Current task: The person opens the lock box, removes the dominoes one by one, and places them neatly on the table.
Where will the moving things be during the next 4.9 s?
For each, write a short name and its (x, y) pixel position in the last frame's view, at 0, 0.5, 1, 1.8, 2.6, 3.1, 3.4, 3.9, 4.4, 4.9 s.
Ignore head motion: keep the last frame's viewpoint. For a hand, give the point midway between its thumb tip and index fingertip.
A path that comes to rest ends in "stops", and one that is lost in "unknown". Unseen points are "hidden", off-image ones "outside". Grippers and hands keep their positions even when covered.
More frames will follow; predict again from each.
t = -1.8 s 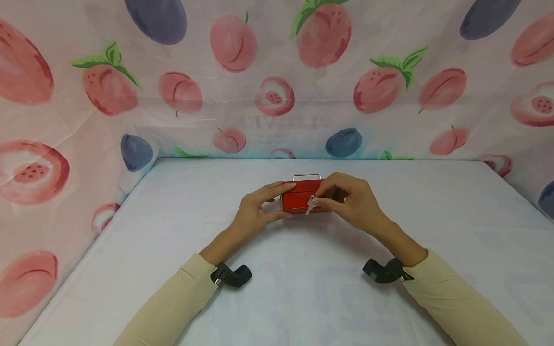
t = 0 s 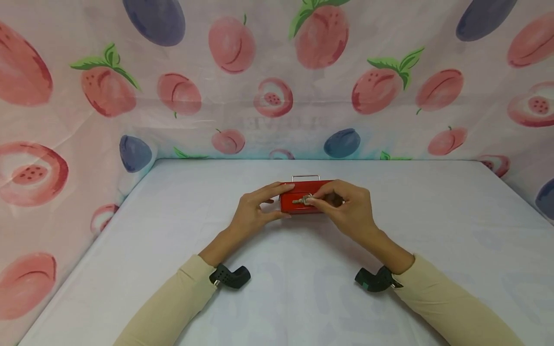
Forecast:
small silver keys on a ring: (306, 200) (306, 201) (313, 206) (312, 210) (312, 209) (312, 212) (312, 214) (311, 215) (311, 217) (310, 221)
right hand: (313, 201) (313, 202) (314, 206) (334, 194) (336, 192) (335, 192) (334, 193) (333, 194) (333, 198) (331, 202)

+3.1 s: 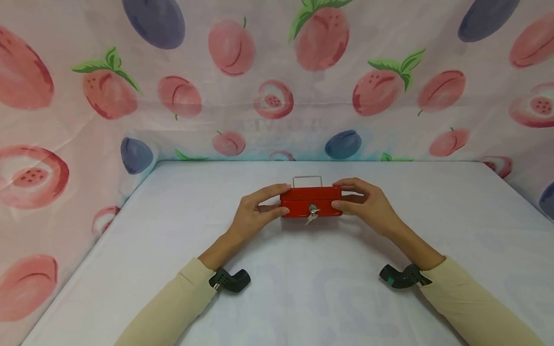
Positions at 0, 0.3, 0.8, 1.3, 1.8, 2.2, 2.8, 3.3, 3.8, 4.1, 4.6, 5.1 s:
small silver keys on a ring: (313, 213) (313, 215) (312, 216) (312, 219) (310, 222) (309, 226) (307, 231) stops
left hand: (288, 200) (289, 201) (289, 202) (291, 205) (291, 208) (291, 210) (292, 215) (292, 216) (291, 216) (291, 215) (292, 212) (292, 207)
right hand: (336, 194) (335, 194) (334, 196) (334, 199) (332, 203) (331, 206) (330, 211) (330, 213) (329, 215) (327, 213) (329, 210) (329, 206)

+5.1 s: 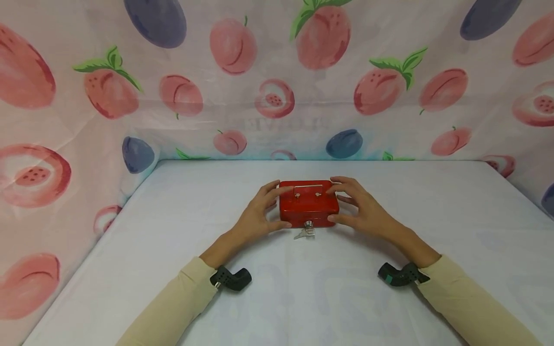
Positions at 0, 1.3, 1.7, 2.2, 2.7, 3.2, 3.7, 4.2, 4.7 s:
left hand: (293, 206) (289, 201) (288, 201) (289, 201) (289, 201) (287, 201) (287, 199) (288, 196) (286, 189)
right hand: (330, 205) (326, 207) (325, 205) (326, 204) (327, 202) (328, 197) (328, 187) stops

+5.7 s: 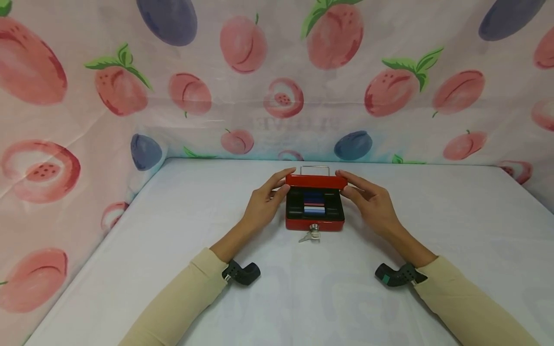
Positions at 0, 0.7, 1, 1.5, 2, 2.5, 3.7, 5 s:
left hand: (293, 179) (291, 175) (289, 173) (290, 170) (290, 171) (289, 168) (294, 178) (292, 192)
right hand: (343, 181) (343, 173) (344, 168) (342, 169) (342, 163) (341, 159) (340, 163) (338, 179)

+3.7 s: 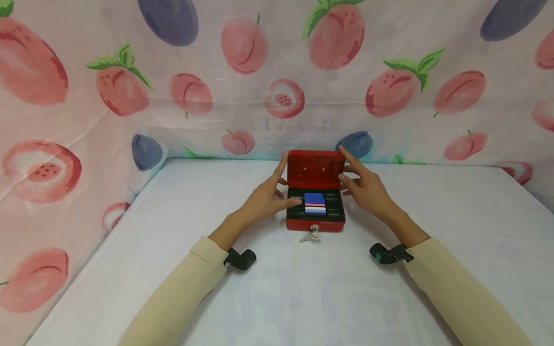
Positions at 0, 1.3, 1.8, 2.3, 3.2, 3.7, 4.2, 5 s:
left hand: (295, 179) (292, 192) (293, 192) (294, 195) (293, 200) stops
right hand: (341, 163) (339, 179) (335, 187) (327, 204) (325, 212) (326, 212) (323, 214) (323, 209)

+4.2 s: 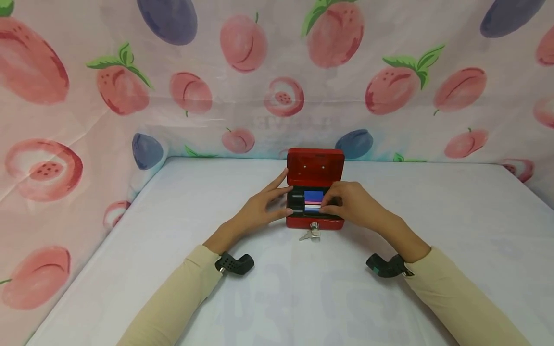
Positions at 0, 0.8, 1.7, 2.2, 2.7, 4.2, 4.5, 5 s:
light blue domino: (313, 209) (315, 207) (324, 200) (322, 201) (319, 202) (374, 167) (375, 172) (369, 182)
right hand: (323, 212) (323, 207) (333, 199) (331, 201) (327, 200) (382, 165) (384, 169) (377, 179)

